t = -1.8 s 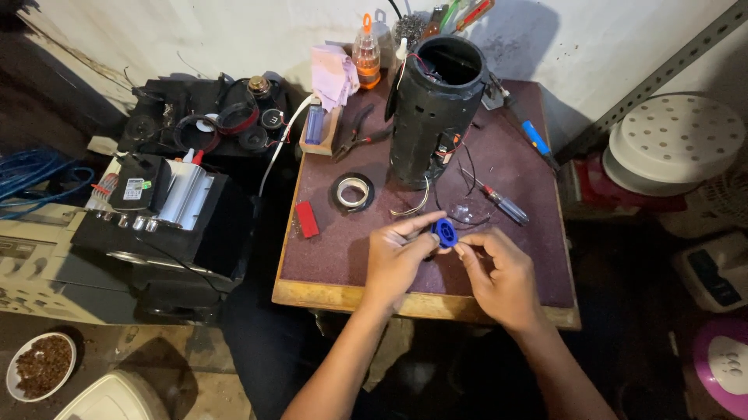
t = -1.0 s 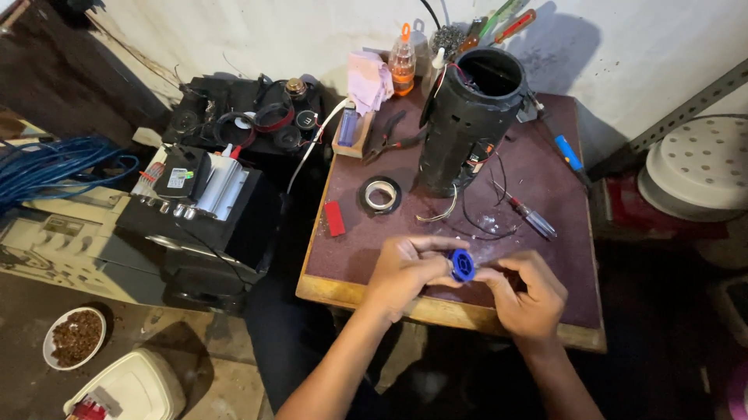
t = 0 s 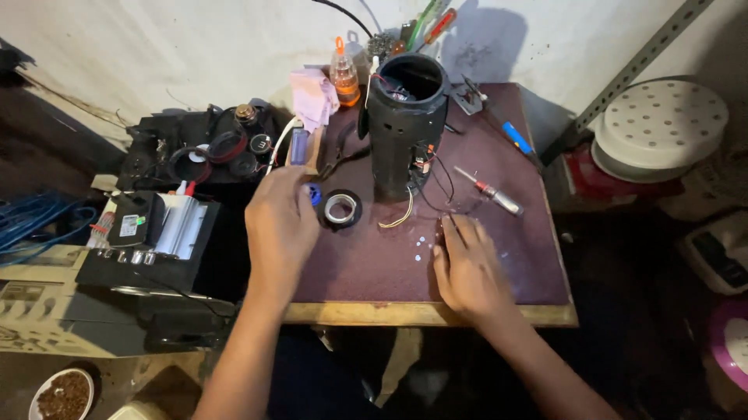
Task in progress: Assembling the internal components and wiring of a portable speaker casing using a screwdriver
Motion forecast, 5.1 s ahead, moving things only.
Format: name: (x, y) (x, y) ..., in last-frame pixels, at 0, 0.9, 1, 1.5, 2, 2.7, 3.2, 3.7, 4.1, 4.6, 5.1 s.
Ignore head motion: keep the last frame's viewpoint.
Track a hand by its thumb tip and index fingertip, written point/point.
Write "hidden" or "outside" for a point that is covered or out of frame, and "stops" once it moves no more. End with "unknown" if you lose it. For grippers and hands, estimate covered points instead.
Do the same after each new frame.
small screwdriver with red collar: (491, 194) (526, 158) (526, 159) (518, 196) (497, 242) (474, 234) (474, 232) (460, 258) (473, 256) (459, 253) (474, 253)
left hand: (305, 190)/(308, 170) (378, 246)/(387, 238) (379, 245)/(387, 238) (449, 272)/(450, 252) (449, 273)/(438, 237) (439, 260)/(430, 240) (436, 259)/(429, 240) (427, 258)/(427, 238) (410, 255)/(422, 238) (398, 256)/(418, 230) (398, 254)/(418, 229)
right hand: (440, 247)/(442, 222) (535, 174)/(547, 160) (533, 176)/(544, 167) (524, 211)/(529, 199) (507, 253)/(496, 234) (476, 243)/(479, 235) (474, 241)/(474, 234) (463, 258)/(459, 252) (468, 260)/(465, 252) (456, 263)/(455, 255) (457, 255)/(457, 249)

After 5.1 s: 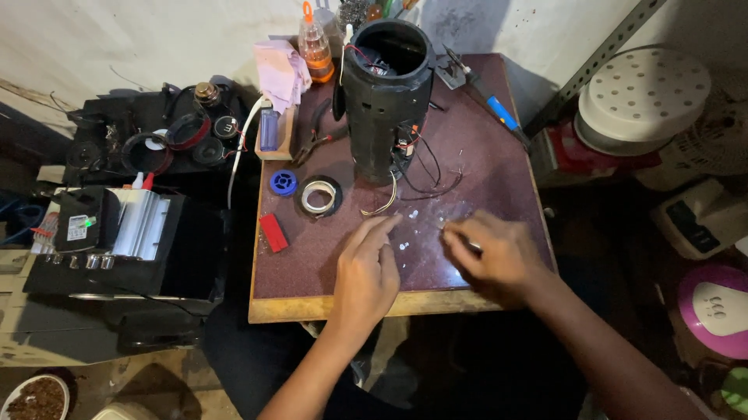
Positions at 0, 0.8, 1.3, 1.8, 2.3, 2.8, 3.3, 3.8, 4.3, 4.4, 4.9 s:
small screwdriver with red collar: (460, 238) (521, 231) (516, 226) (500, 218) (483, 240) (495, 220) (497, 230) (497, 237) (484, 240) (481, 231) (457, 238)
left hand: (382, 246)/(402, 218) (434, 313)/(430, 283) (502, 340)/(506, 312) (401, 271)/(408, 269) (408, 270)/(414, 266) (410, 271)/(415, 266) (410, 270)/(414, 265) (411, 270)/(415, 266) (421, 268)/(413, 237) (432, 267)/(414, 227) (400, 257)/(408, 247)
right hand: (443, 242)/(443, 235) (514, 237)/(515, 228) (518, 235)/(519, 218) (500, 230)/(496, 214) (488, 241)/(486, 234) (494, 226)/(491, 216) (496, 232)/(498, 223) (497, 239)/(497, 234) (487, 241)/(486, 232) (480, 235)/(479, 227) (455, 245)/(454, 240)

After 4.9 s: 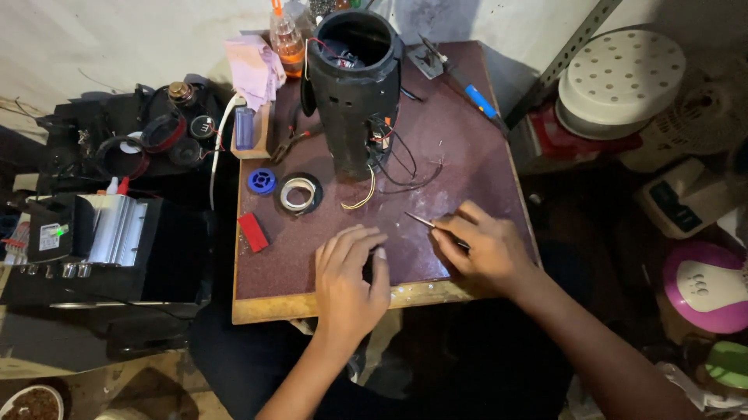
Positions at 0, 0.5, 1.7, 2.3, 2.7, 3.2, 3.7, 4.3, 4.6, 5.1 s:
small screwdriver with red collar: (437, 229) (424, 250) (429, 213) (449, 192) (459, 198) (444, 214) (449, 210) (455, 217) (452, 228) (440, 221)
right hand: (436, 236)/(435, 232) (422, 252)/(418, 249) (428, 216)/(428, 210) (444, 198)/(444, 193) (454, 202)/(455, 196) (436, 218)/(439, 218) (444, 213)/(445, 210) (452, 220)/(451, 215) (452, 224)/(451, 219) (441, 221)/(443, 218)

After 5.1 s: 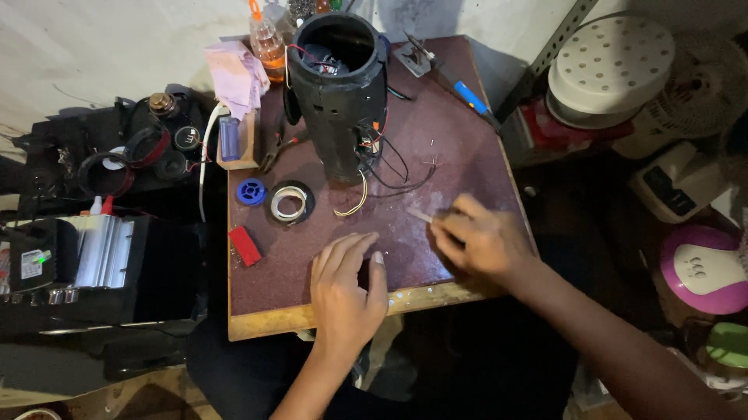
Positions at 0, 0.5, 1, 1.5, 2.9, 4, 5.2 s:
small screwdriver with red collar: (435, 223) (421, 222) (477, 226) (493, 213) (407, 229) (450, 182) (376, 191)
left hand: (374, 256)/(376, 237) (354, 255)/(364, 234) (432, 276)/(412, 218) (465, 304)/(430, 223) (261, 115)/(265, 117) (350, 83)/outside (346, 79)/(321, 21)
right hand: (436, 223)/(438, 220) (418, 227)/(416, 224) (482, 232)/(477, 221) (497, 214)/(489, 207) (417, 234)/(423, 213) (455, 194)/(451, 174) (370, 197)/(370, 187)

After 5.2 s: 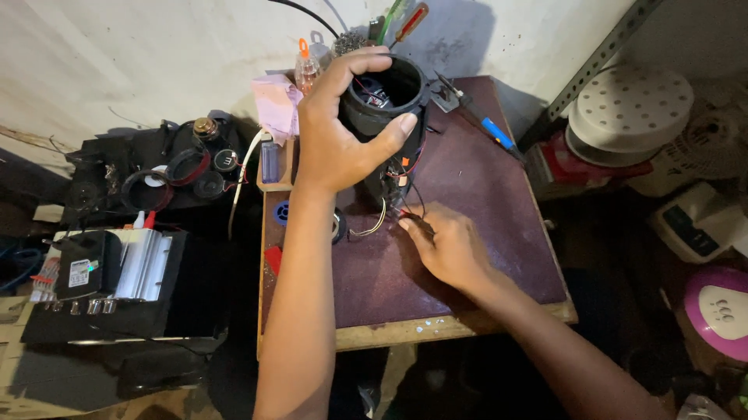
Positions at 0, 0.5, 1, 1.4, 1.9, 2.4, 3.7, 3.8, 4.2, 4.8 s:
small screwdriver with red collar: (411, 218) (405, 207) (393, 207) (397, 203) (399, 199) (396, 202) (402, 211) (403, 208) (406, 216) (405, 210)
black cylindrical speaker casing: (386, 128) (368, 121) (358, 118) (349, 117) (344, 117) (344, 118) (362, 126) (361, 126) (349, 123) (351, 122)
left hand: (406, 114)/(388, 64) (372, 93)/(352, 55) (358, 86)/(340, 55) (342, 80)/(324, 55) (327, 77)/(312, 58) (331, 83)/(314, 55) (372, 103)/(351, 64) (370, 102)/(351, 63) (350, 93)/(331, 60) (345, 91)/(327, 60)
right hand: (406, 224)/(405, 214) (395, 211)/(395, 215) (393, 214)/(395, 207) (394, 209)/(400, 209) (392, 205)/(401, 204) (382, 208)/(403, 199) (387, 210)/(405, 230) (386, 211)/(400, 221) (411, 209)/(409, 225) (400, 210)/(411, 213)

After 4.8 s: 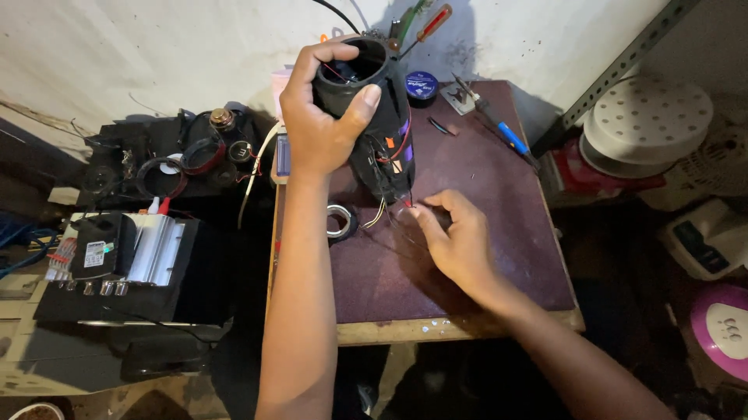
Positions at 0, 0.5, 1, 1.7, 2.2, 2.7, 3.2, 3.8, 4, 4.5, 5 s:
small screwdriver with red collar: (418, 210) (420, 211) (426, 212) (423, 212) (419, 214) (418, 216) (424, 227) (422, 214) (424, 214) (421, 216) (488, 225)
black cylindrical speaker casing: (372, 119) (368, 118) (373, 119) (375, 119) (380, 122) (384, 125) (398, 126) (373, 121) (375, 120) (381, 122) (396, 131)
left hand: (371, 88)/(354, 56) (364, 87)/(348, 55) (370, 90)/(354, 57) (374, 92)/(357, 58) (384, 97)/(367, 60) (395, 104)/(377, 65) (418, 113)/(401, 70) (375, 95)/(358, 58) (377, 95)/(358, 58) (384, 98)/(367, 60) (400, 124)/(401, 55)
right hand: (414, 210)/(424, 213) (431, 197)/(426, 217) (415, 214)/(421, 207) (416, 211)/(442, 224) (409, 220)/(416, 209) (403, 222)/(418, 216) (428, 241)/(442, 237) (413, 221)/(428, 207) (412, 218)/(427, 213) (413, 222)/(423, 216) (479, 227)/(488, 223)

